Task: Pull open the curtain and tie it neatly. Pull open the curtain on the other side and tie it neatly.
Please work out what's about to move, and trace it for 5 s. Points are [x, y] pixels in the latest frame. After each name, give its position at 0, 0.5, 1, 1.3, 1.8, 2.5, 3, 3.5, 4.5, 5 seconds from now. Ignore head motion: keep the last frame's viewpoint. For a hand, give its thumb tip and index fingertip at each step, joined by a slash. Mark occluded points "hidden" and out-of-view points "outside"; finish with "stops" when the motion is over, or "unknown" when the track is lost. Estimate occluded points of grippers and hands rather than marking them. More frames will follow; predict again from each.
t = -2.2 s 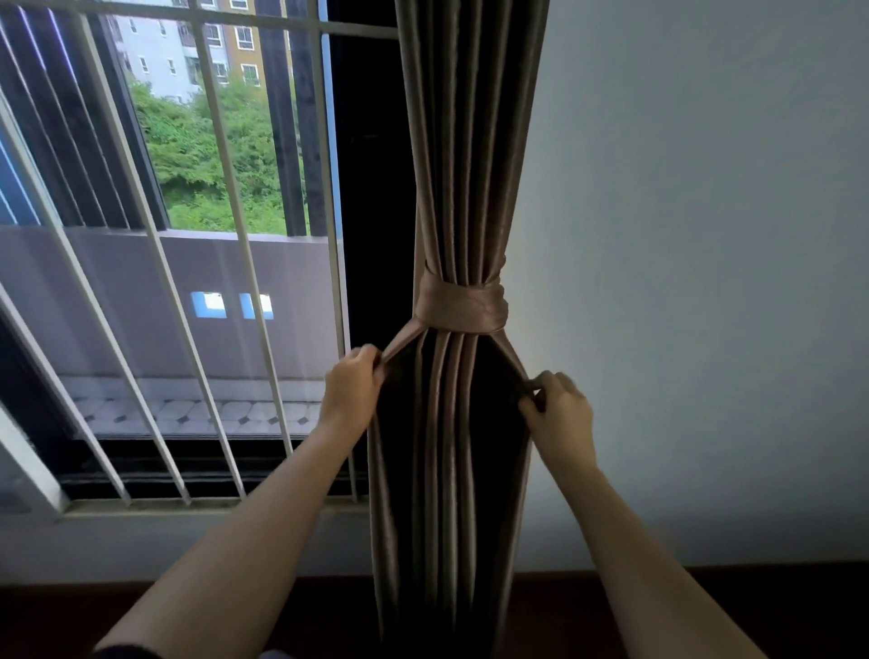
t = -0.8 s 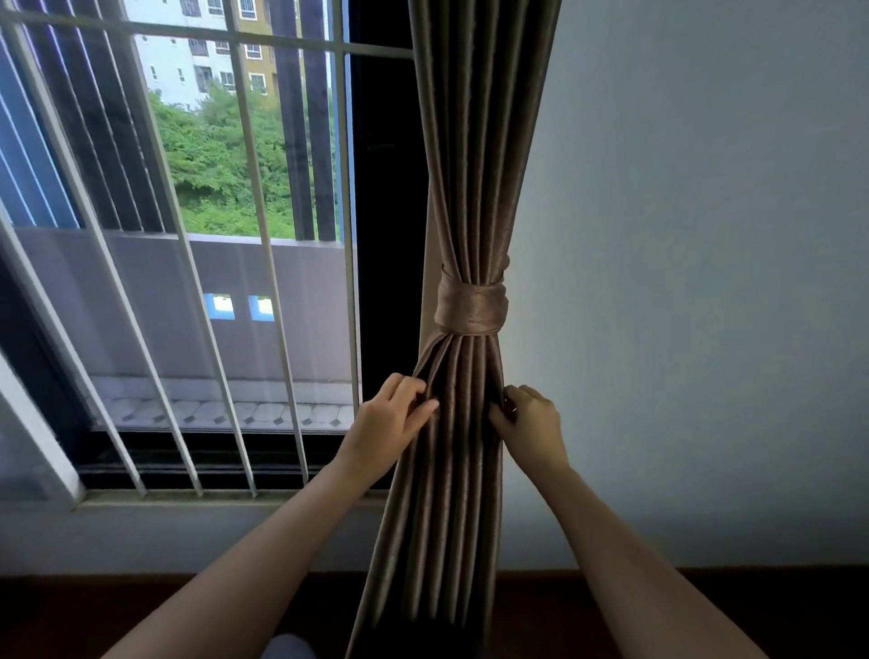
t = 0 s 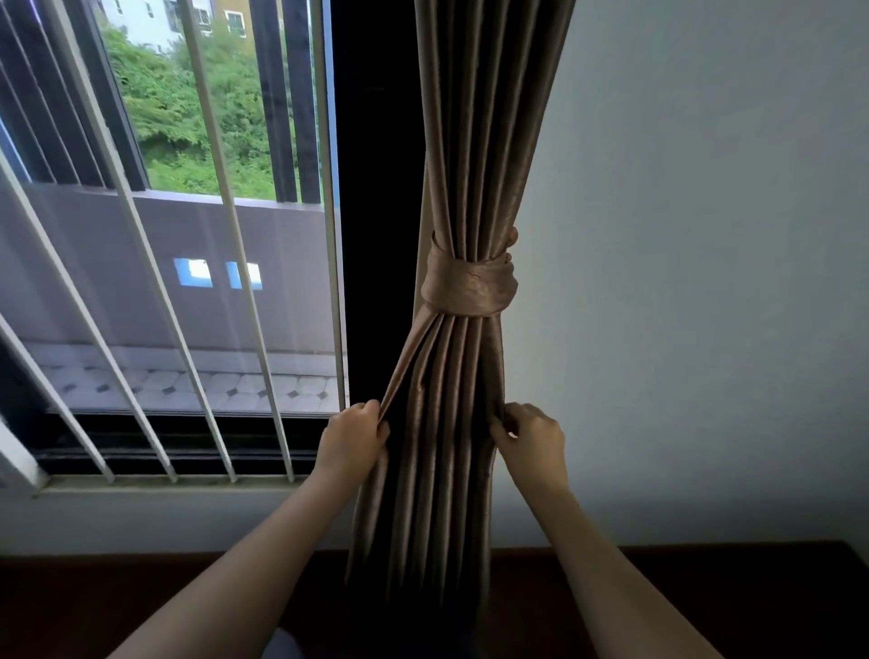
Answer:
left hand: [379, 417]/[371, 422] [387, 410]/[376, 422] [337, 394]/[329, 384] [188, 356]/[183, 325] outside unknown
right hand: [499, 420]/[499, 422] [481, 426]/[486, 440] [437, 411]/[456, 396] [229, 388]/[268, 339] outside outside unknown

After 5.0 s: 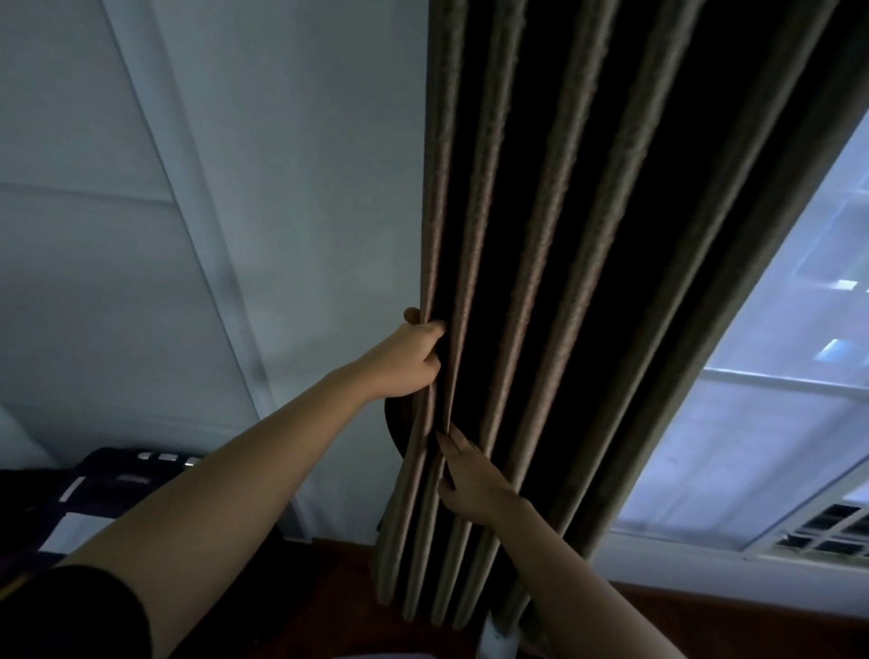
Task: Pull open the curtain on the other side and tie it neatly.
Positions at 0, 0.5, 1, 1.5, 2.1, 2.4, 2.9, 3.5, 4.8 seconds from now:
brown pleated curtain: [563, 306] [567, 303] [580, 296] [577, 303] [582, 314] [589, 313] [580, 319] [583, 325] [527, 321]
left hand: [441, 360]/[446, 358] [436, 361]/[431, 367] [450, 368]/[447, 371] [462, 372]/[459, 323] [477, 366]/[464, 382] [490, 370]/[475, 382] [496, 366]/[478, 384] [512, 369]/[495, 386] [519, 362]/[506, 384]
right hand: [438, 478]/[433, 421] [475, 403]/[483, 358] [448, 480]/[442, 427] [500, 440]/[526, 410] [492, 449]/[490, 405] [486, 457]/[479, 411] [552, 398]/[611, 373] [513, 456]/[501, 414] [528, 454]/[507, 410]

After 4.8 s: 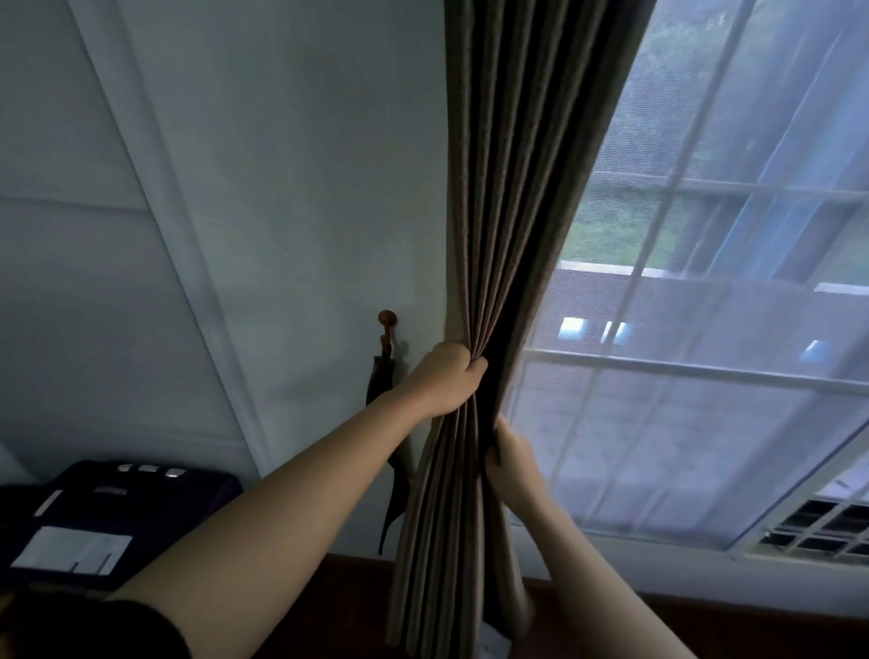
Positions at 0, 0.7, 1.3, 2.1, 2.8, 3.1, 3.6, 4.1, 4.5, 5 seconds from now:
brown pleated curtain: [496, 319] [503, 305] [493, 301] [504, 321] [490, 317] [439, 313] [312, 293] [348, 298] [436, 297] [476, 302]
brown fabric curtain tieback: [399, 459] [399, 459] [399, 459] [399, 459] [399, 459] [389, 422] [381, 392] [457, 417] [550, 402] [490, 389]
left hand: [482, 357]/[469, 378] [492, 369]/[475, 386] [463, 356]/[458, 357] [480, 375]/[491, 387] [510, 378]/[483, 359] [455, 367]/[445, 360] [337, 349]/[336, 322] [373, 349]/[377, 325] [459, 346]/[454, 327] [499, 343]/[480, 325]
right hand: [498, 450]/[477, 407] [490, 410]/[470, 393] [528, 336]/[503, 331] [454, 414]/[473, 390] [411, 438]/[425, 402] [382, 437]/[400, 391] [374, 384]/[395, 371] [443, 415]/[458, 431] [480, 390]/[503, 399] [452, 409]/[454, 384]

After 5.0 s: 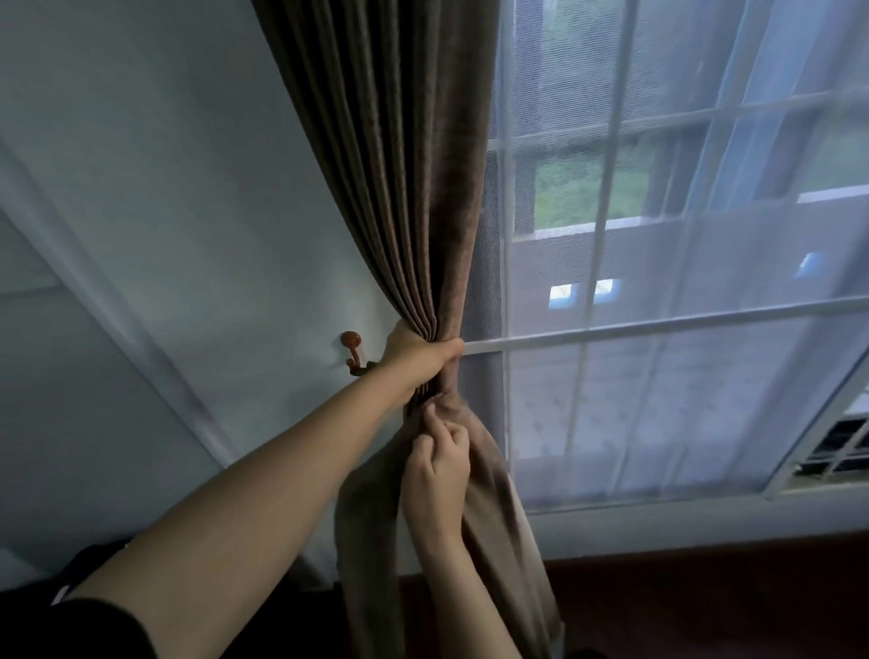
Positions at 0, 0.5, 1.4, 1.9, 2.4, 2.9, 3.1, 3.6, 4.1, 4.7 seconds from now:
brown pleated curtain: [430, 306] [448, 315] [408, 343] [421, 333] [415, 341] [409, 349] [415, 347] [399, 353] [414, 372] [409, 358]
brown fabric curtain tieback: [414, 435] [432, 401] [417, 460] [406, 426] [433, 437] [427, 445] [436, 439] [415, 437] [433, 437] [438, 429]
left hand: [464, 345]/[442, 329] [474, 352]/[457, 332] [408, 427]/[413, 427] [377, 354]/[369, 365] [410, 362]/[420, 357] [404, 386]/[415, 399] [411, 390]/[429, 391] [402, 387]/[423, 386] [416, 387]/[418, 390] [407, 387]/[417, 387]
right hand: [426, 429]/[425, 400] [406, 388]/[454, 369] [399, 413]/[423, 383] [421, 408]/[432, 386] [428, 456]/[431, 405] [438, 445]/[433, 383] [449, 438]/[446, 397] [421, 433]/[463, 413] [451, 420]/[458, 416] [466, 384]/[468, 378]

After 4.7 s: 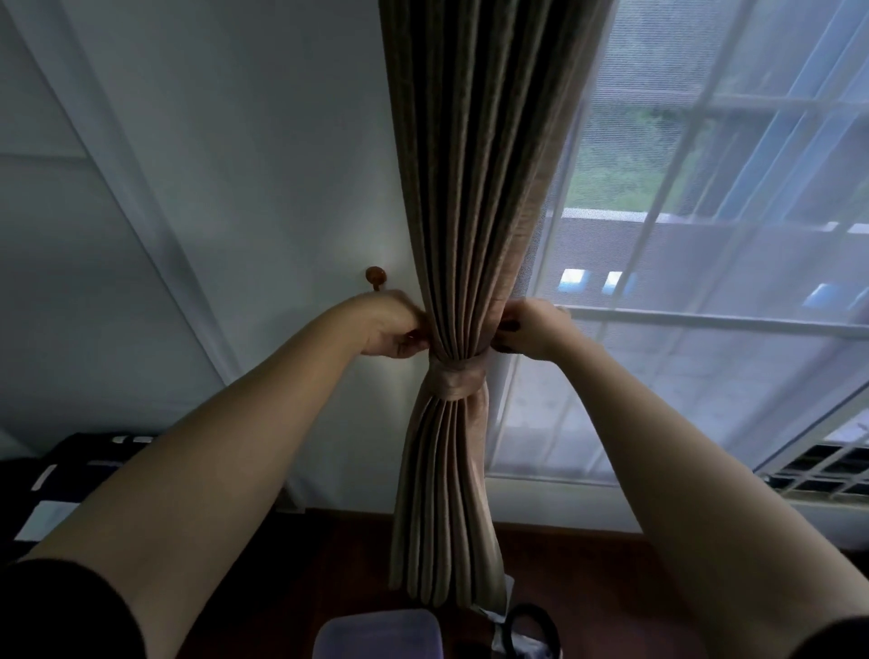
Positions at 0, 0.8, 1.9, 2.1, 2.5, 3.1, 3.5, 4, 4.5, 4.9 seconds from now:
brown fabric curtain tieback: [458, 376] [443, 374] [467, 366] [472, 368] [477, 377] [468, 374] [461, 374] stops
left hand: [433, 330]/[444, 332] [411, 311]/[418, 318] [466, 366]/[436, 335] [470, 368]/[447, 374] [473, 392]/[445, 401] [432, 387]/[438, 383] [424, 384]/[424, 381] [428, 382]/[430, 382] stops
right hand: [489, 339]/[491, 334] [502, 342]/[521, 345] [529, 432]/[552, 446] [503, 443]/[521, 454] [439, 507]/[432, 446] [452, 388]/[472, 329] [490, 377]/[487, 374] [478, 399]/[474, 392] [481, 380]/[473, 376] [486, 368]/[472, 373]

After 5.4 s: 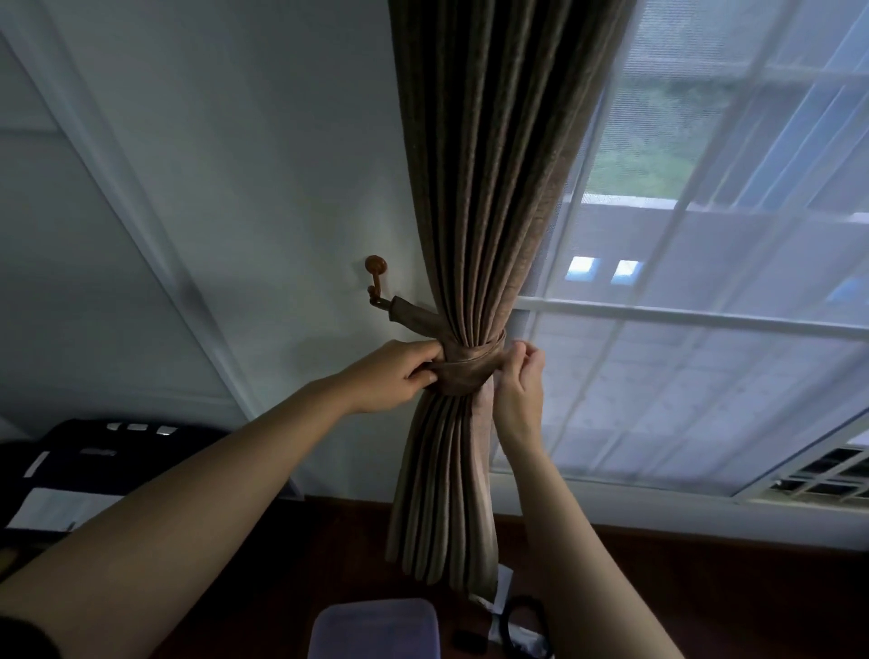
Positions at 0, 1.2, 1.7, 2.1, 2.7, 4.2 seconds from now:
brown pleated curtain: [475, 292] [451, 267] [453, 273] [463, 286] [452, 297] [451, 300]
brown fabric curtain tieback: [470, 367] [434, 329] [438, 336] [429, 339] stops
left hand: [433, 374]/[431, 374] [378, 290]/[378, 288] [387, 301]/[390, 318] [402, 383]/[413, 352] [399, 396]/[389, 396] [384, 408]/[377, 406]
right hand: [512, 344]/[502, 348] [404, 332]/[459, 301] [414, 359]/[466, 312] [456, 389]/[471, 358] [433, 388]/[435, 376] [462, 431]/[461, 421]

